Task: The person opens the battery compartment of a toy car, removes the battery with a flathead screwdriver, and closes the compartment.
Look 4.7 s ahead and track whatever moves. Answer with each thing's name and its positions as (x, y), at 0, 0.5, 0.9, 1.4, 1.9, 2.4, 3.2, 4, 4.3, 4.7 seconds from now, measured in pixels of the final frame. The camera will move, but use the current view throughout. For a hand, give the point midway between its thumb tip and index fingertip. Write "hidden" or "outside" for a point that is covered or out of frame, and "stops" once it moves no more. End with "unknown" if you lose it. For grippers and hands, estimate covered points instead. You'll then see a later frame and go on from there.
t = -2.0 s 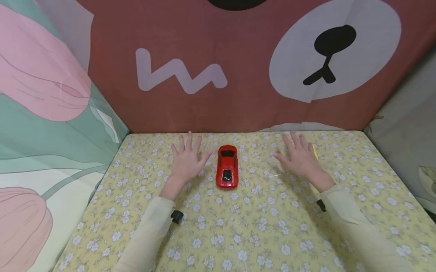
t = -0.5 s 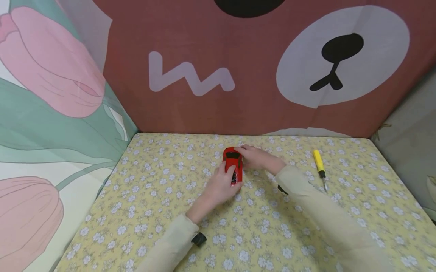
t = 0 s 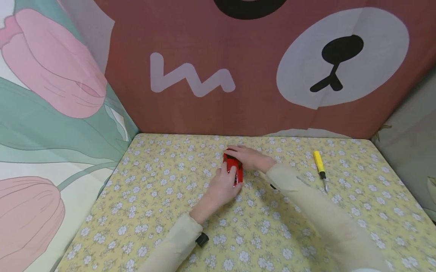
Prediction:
red toy car: (233, 167) (234, 168) (237, 166) (241, 166) (244, 168) (244, 168) (244, 159) (244, 161) (244, 161) (244, 157)
left hand: (241, 176) (238, 175) (235, 171) (236, 167) (237, 166) (236, 168) (232, 153) (231, 150) (231, 150) (230, 144)
right hand: (232, 159) (235, 160) (244, 161) (252, 165) (254, 170) (254, 169) (258, 154) (261, 153) (259, 155) (260, 151)

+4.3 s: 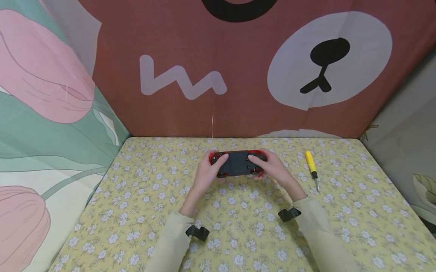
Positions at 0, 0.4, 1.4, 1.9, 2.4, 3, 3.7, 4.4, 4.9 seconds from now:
right hand: (252, 156) (253, 152) (254, 152) (254, 153) (253, 153) (255, 152) (261, 149) (253, 163) (254, 163)

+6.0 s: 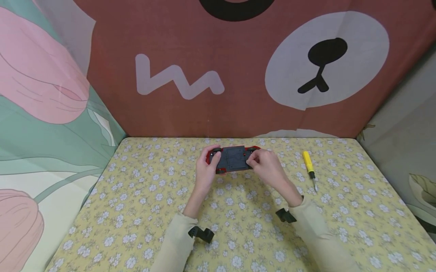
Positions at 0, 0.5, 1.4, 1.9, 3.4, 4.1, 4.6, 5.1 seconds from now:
black battery cover: (236, 158) (235, 157) (235, 157) (237, 157) (269, 149) (279, 150) (280, 152) (280, 153)
right hand: (250, 163) (249, 161) (245, 159) (242, 152) (274, 140) (285, 141) (284, 144) (285, 146)

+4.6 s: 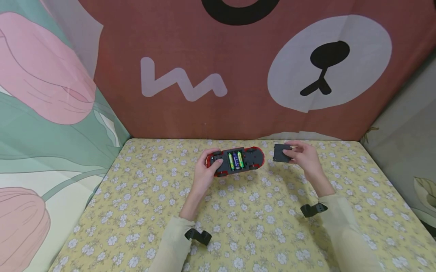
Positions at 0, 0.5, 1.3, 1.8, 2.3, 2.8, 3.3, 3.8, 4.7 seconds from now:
black battery cover: (282, 153) (283, 154) (278, 162) (277, 164) stops
right hand: (286, 146) (288, 148) (282, 156) (280, 159) (283, 161) (283, 165) (289, 159) (311, 158) (315, 167)

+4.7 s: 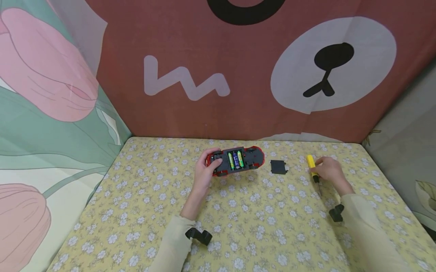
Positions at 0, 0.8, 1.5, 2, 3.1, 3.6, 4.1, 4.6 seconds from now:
yellow-handled screwdriver: (313, 171) (312, 170) (307, 148) (302, 131) (260, 127) (250, 135) (248, 136) (246, 134)
right hand: (316, 168) (314, 169) (309, 144) (302, 128) (259, 127) (250, 134) (246, 136) (243, 137)

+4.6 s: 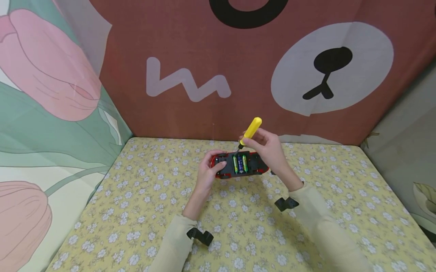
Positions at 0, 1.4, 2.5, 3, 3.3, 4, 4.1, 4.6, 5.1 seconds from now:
yellow-handled screwdriver: (249, 134) (256, 131) (261, 131) (262, 133) (262, 135) (258, 141) (258, 142) (256, 149) (254, 171)
right hand: (244, 138) (253, 132) (259, 132) (258, 134) (257, 138) (253, 146) (253, 147) (251, 154) (250, 174)

